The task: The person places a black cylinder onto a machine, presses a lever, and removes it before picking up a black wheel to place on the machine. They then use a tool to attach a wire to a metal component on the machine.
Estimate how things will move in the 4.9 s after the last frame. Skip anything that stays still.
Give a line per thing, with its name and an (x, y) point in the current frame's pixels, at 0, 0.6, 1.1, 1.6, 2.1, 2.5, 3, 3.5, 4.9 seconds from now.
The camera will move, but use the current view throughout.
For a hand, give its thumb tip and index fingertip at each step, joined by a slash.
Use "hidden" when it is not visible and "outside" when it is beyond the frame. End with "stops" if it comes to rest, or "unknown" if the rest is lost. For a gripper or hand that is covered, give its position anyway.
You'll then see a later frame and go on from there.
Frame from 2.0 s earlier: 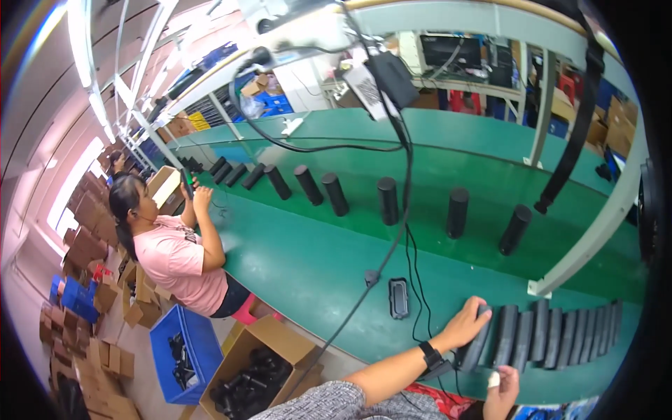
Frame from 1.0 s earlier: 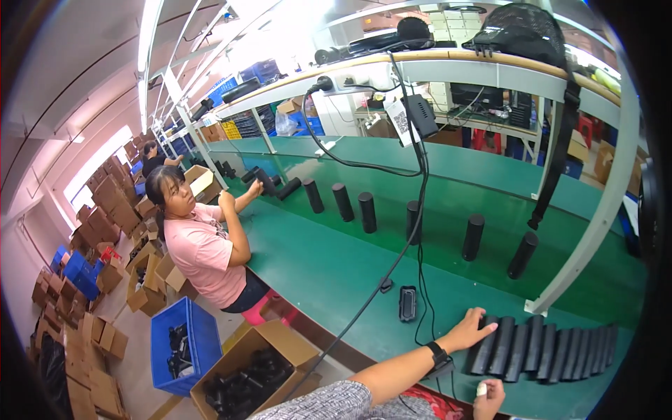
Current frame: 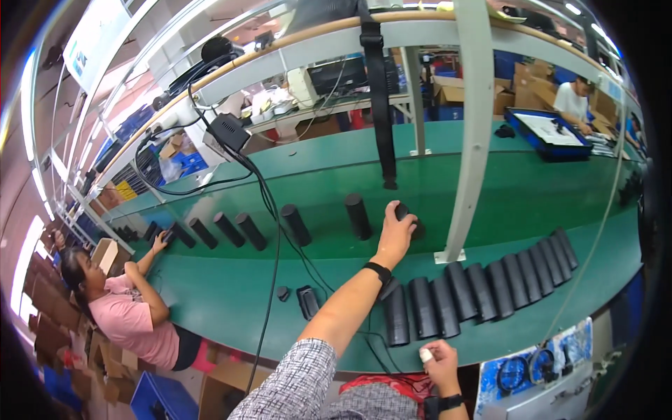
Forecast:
black cylinder: (410, 220) (373, 310) (378, 308) (378, 308) (378, 308) (378, 308) (378, 308) hidden hidden
black cylinder: (358, 216) (358, 216) (368, 219) (341, 262) (357, 303) (357, 303) hidden hidden hidden
left hand: (416, 229)/(414, 215) (377, 292)/(367, 272) (371, 221)/(358, 198) (339, 245)/(326, 230) (355, 317)/(339, 295) (451, 401)/(472, 376) (481, 398)/(502, 379) (529, 411)/(556, 389) (606, 355)/(604, 354)
right hand: (422, 352)/(424, 351) (425, 355)/(429, 354) (425, 352)/(428, 353) (423, 352)/(425, 351) (419, 356)/(421, 355) (466, 363)/(457, 346) outside/(511, 386) outside unknown

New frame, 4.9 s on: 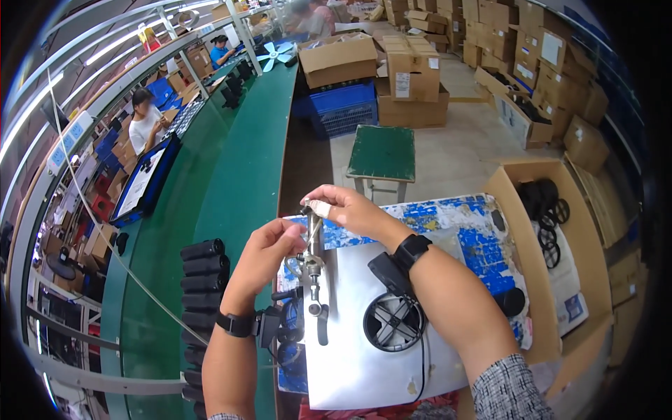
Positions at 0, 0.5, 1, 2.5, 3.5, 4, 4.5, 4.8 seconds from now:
left hand: (301, 228)/(303, 227) (286, 227)/(291, 233) (284, 223)/(295, 233) (292, 223)/(304, 230) (295, 225)/(306, 239) stops
right hand: (314, 204)/(306, 203) (313, 207)/(304, 200) (315, 211)/(306, 204) (319, 216)/(307, 200) (322, 214)/(305, 211) (322, 214)/(306, 211) (321, 217)/(304, 211) (318, 219)/(304, 210)

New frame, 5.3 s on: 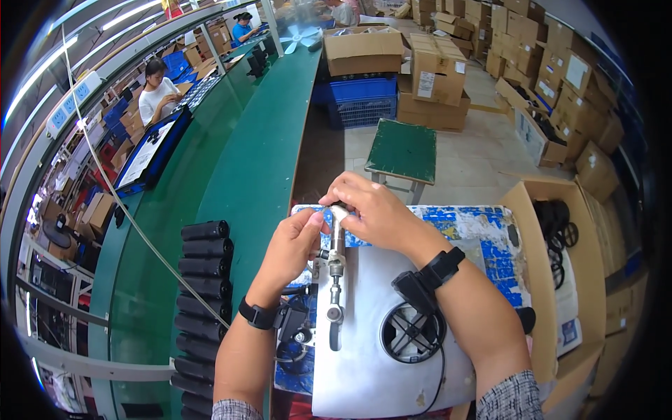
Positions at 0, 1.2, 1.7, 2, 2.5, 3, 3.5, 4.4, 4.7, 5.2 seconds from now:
black valve lever: hidden hidden hidden hidden (296, 292) (292, 281) (295, 284) (294, 276) (291, 272) (287, 291)
left hand: (320, 214)/(327, 234) (319, 214)/(326, 232) (320, 213)/(328, 232) (320, 214)/(328, 234) (266, 273)/(272, 257) (276, 296)/(279, 274) (285, 290)/(291, 272) (291, 281)/(294, 268) (290, 279)/(287, 268) (290, 290)/(294, 275)
right hand: (342, 211)/(330, 202) (348, 211)/(328, 202) (348, 208)/(329, 201) (351, 209)/(327, 205) (361, 197)/(330, 181) (411, 346)/(438, 278) (400, 347)/(438, 275) stops

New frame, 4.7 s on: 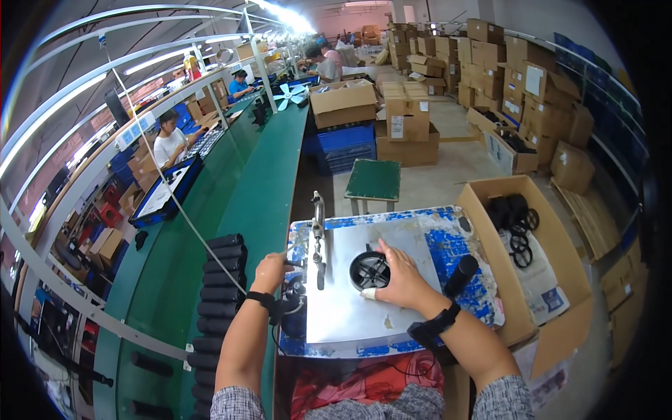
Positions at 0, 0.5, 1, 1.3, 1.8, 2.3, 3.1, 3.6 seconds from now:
left hand: (289, 272)/(287, 266) (289, 276)/(292, 266) (286, 360)/(284, 352) (311, 393)/(314, 393) (314, 390)/(318, 394) (309, 390)/(309, 400) (296, 373)/(305, 362) (279, 373)/(279, 357)
right hand: (366, 294)/(384, 239) (365, 295)/(382, 242) (363, 290)/(381, 242) (377, 312)/(329, 268) (520, 278)/(475, 295) (594, 351)/(604, 318) (312, 408)/(306, 406) (296, 409)/(292, 398)

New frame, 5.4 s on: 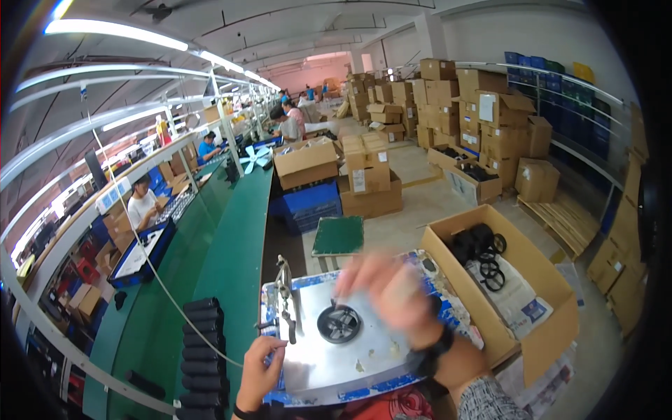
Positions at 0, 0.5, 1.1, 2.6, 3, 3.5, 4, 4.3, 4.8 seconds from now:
black cylinder: (146, 384) (146, 384) (146, 384) (179, 324) (186, 327) stops
black cylinder: hidden outside outside outside hidden hidden hidden (171, 351) (206, 343)
left hand: (286, 354)/(288, 347) (311, 402)/(316, 399) (317, 403)/(325, 402) (162, 325)/(163, 330) (166, 334)/(165, 340) (135, 387)/(135, 389) (148, 383)/(142, 377) (151, 340)/(144, 348) (178, 334)/(181, 344)
right hand: (412, 300)/(368, 282) (342, 322)/(340, 318) (315, 298)/(318, 293) (326, 297)/(327, 290) (319, 299)/(319, 289) (313, 301)/(312, 291) (320, 298)/(319, 292) (322, 298)/(322, 292) (323, 299)/(324, 294)

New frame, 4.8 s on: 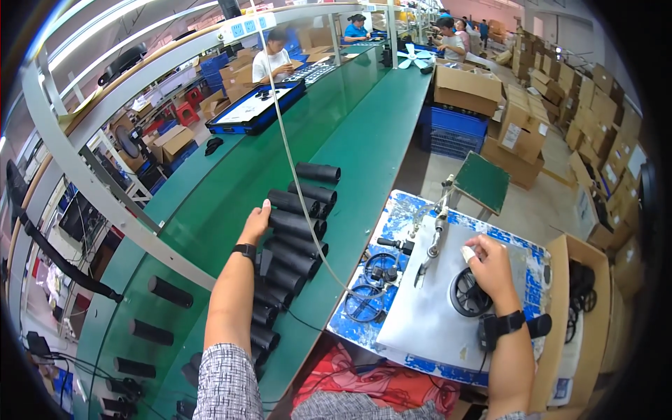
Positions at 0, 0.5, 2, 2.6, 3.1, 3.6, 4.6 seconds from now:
black cylinder: (151, 333) (151, 333) (151, 333) (164, 314) (272, 269) (268, 257) (268, 257)
left hand: (269, 203)/(264, 214) (238, 255)/(233, 242) (222, 274)/(215, 267) (156, 301)/(144, 293) (255, 243)/(251, 248) (150, 330)/(130, 323) (229, 260)/(219, 258)

